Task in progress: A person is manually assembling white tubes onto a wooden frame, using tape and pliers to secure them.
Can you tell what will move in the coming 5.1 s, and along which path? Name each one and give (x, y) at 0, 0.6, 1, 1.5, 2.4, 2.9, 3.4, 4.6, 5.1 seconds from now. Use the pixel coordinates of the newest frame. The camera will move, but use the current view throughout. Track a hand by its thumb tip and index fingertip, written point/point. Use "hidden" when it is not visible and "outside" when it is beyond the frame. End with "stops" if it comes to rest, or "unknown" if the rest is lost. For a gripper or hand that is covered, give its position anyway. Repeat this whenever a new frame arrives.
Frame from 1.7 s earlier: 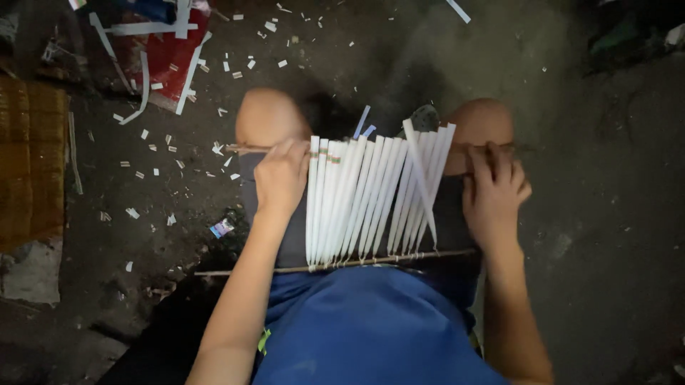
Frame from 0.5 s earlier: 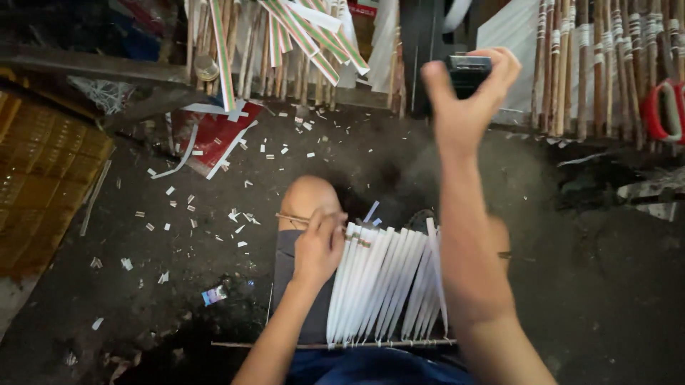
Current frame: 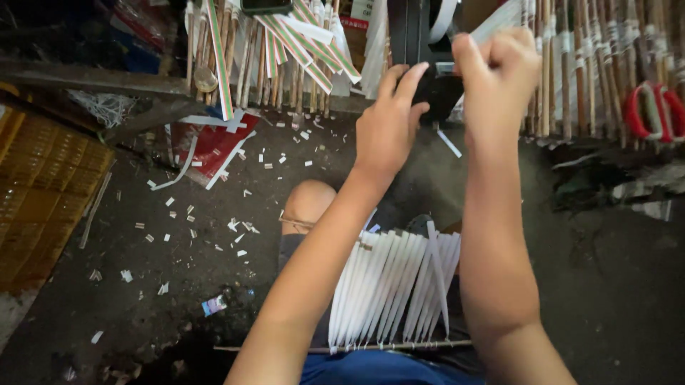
white candle: hidden hidden hidden hidden (362, 273) (356, 272) (361, 272) (343, 280) (343, 280)
striped paper label: hidden hidden (364, 172) (366, 224) (418, 235) (378, 242) (372, 243) (342, 241) (342, 241)
left hand: (423, 107)/(423, 65) (424, 105)/(422, 63) (370, 129)/(371, 95) (352, 196)/(373, 179) (364, 269)/(365, 251) (368, 261)/(362, 238) (370, 261)/(371, 242) (317, 250)/(310, 232) (306, 243)/(316, 230)
right hand: (458, 47)/(466, 79) (457, 31)/(483, 4) (434, 158)/(429, 155) (375, 228)/(382, 231) (422, 242)/(416, 244) (387, 246)/(394, 242) (373, 243)/(376, 233) (318, 278)/(344, 209) (336, 267)/(335, 223)

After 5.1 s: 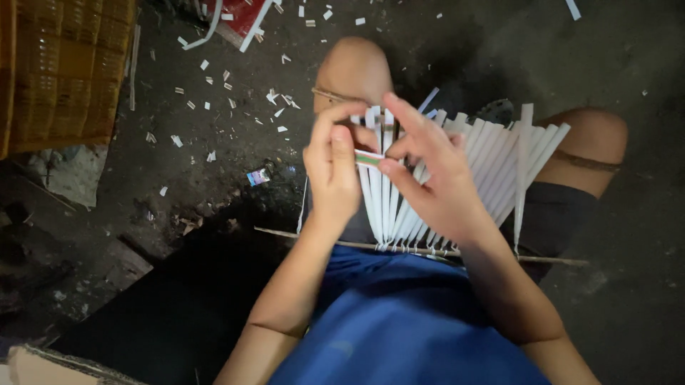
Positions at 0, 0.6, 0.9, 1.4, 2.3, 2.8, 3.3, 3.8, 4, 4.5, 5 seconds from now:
white candle: hidden (416, 166) (410, 167) (396, 185) (398, 180) (398, 180) (398, 180) hidden hidden hidden hidden
striped paper label: (368, 159) (493, 131) (441, 135) (405, 154) (404, 127) (404, 127) (404, 127) hidden hidden hidden hidden
striped paper label: hidden hidden hidden hidden hidden hidden hidden hidden (365, 141) (380, 141) (498, 128)
left hand: (345, 129)/(361, 111) (427, 167)/(433, 110) (425, 159)/(427, 133) (419, 172)/(409, 146) (357, 135)/(344, 153) (369, 139)/(365, 154) (378, 134)/(372, 147) (352, 105)/(357, 89) (347, 92)/(363, 70) (357, 106)/(389, 105) (435, 169)/(434, 133)
right hand: (383, 164)/(389, 102) (501, 129)/(492, 135) (455, 137)/(459, 124) (413, 153)/(420, 146) outside outside unknown

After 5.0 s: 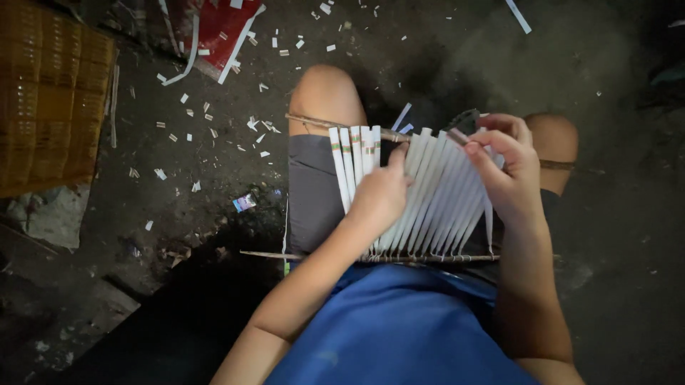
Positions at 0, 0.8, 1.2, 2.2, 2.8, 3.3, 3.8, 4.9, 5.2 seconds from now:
white candle: (402, 187) (397, 194) (382, 201) (374, 191) stops
white candle: hidden hidden hidden hidden (414, 190) (407, 189) (397, 200) (384, 193) (384, 193)
striped paper label: (458, 138) (404, 164) (383, 177) hidden (388, 146) hidden hidden hidden hidden
striped paper label: hidden hidden hidden (344, 176) (463, 149) (428, 149) (406, 169) (391, 144) (391, 144)
left hand: (405, 180)/(402, 147) (412, 178)/(401, 154) (393, 187)/(392, 170) (311, 144)/(346, 130) (401, 188)/(411, 141) (423, 179)/(418, 152) (417, 185)/(408, 161) (349, 161)/(344, 150) (348, 162)/(349, 156)
right hand: (465, 147)/(468, 145) (408, 165)/(418, 155) (392, 177)/(405, 172) (358, 182)/(359, 127) (472, 154)/(468, 157) (438, 156)/(444, 145) (411, 170)/(418, 161) unknown

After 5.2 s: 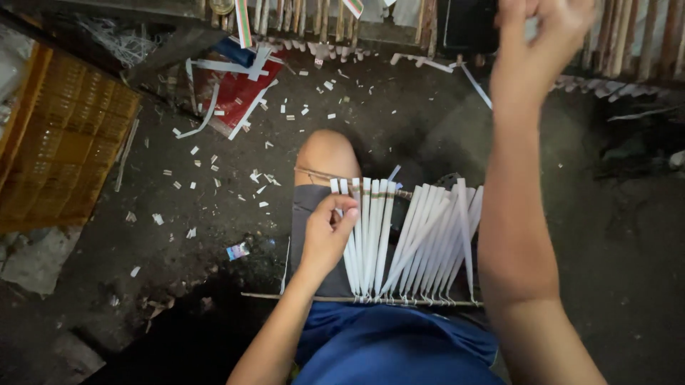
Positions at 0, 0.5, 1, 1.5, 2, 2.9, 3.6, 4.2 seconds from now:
white candle: hidden hidden hidden hidden (419, 235) (399, 236) stops
striped paper label: hidden hidden (343, 209) (356, 204) (462, 198) (406, 213) (401, 201) hidden
left hand: (354, 210)/(355, 205) (355, 211)/(355, 206) (335, 172)/(343, 154) (332, 176)/(355, 167) (418, 233)/(417, 197) (416, 229)/(409, 211) (372, 199)/(378, 181) (386, 189)/(401, 176)

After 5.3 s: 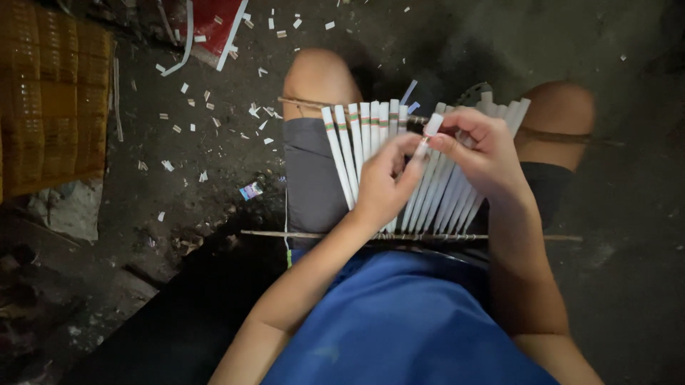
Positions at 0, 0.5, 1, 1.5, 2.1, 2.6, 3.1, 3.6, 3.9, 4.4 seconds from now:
white candle: (413, 166) (384, 175) (400, 176) (400, 176) (400, 176) hidden hidden hidden hidden hidden
striped paper label: (427, 139) (385, 152) (403, 126) (403, 126) (403, 126) hidden hidden hidden hidden hidden
striped paper label: hidden hidden hidden hidden hidden (332, 152) (350, 155) (495, 113) (464, 126) (439, 143)
left hand: (424, 160)/(422, 136) (395, 167)/(395, 146) (331, 142)/(332, 137) (362, 153)/(370, 150) (371, 159)/(377, 155) (310, 101)/(322, 73) (317, 121)/(351, 105) (426, 173)/(426, 125) (437, 159)/(445, 124) (453, 159)/(441, 133)
right hand: (425, 139)/(432, 132) (388, 151)/(396, 136) outside outside outside (380, 140)/(380, 142) (365, 155)/(372, 146) (502, 124)/(501, 128) (475, 133)/(483, 130) (444, 142)/(456, 133)

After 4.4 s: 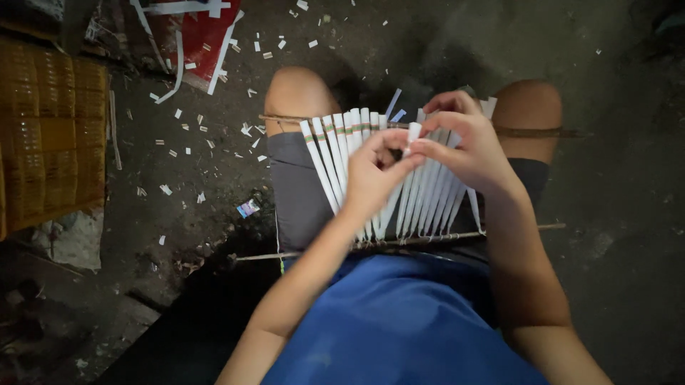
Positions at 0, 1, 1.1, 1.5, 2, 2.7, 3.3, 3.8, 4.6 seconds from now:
white candle: hidden hidden hidden hidden (415, 163) (404, 186) (401, 193) (393, 183) (393, 183)
striped paper label: hidden (325, 173) (336, 165) (374, 137) (446, 128) (411, 154) (408, 167) (402, 152) (394, 128)
left hand: (425, 161)/(411, 138) (300, 138)/(298, 94) (309, 140)/(307, 96) (358, 138)/(375, 130) (418, 170)/(411, 116) (425, 164)/(414, 139) (407, 157)/(430, 143) (359, 155)/(360, 160) (363, 159)/(364, 164)
right hand: (414, 145)/(425, 136) (340, 167)/(345, 127) (334, 166)/(335, 154) (393, 136)/(391, 133) (455, 133)/(463, 120) (412, 153)/(420, 145) (391, 182)/(396, 98) outside outside

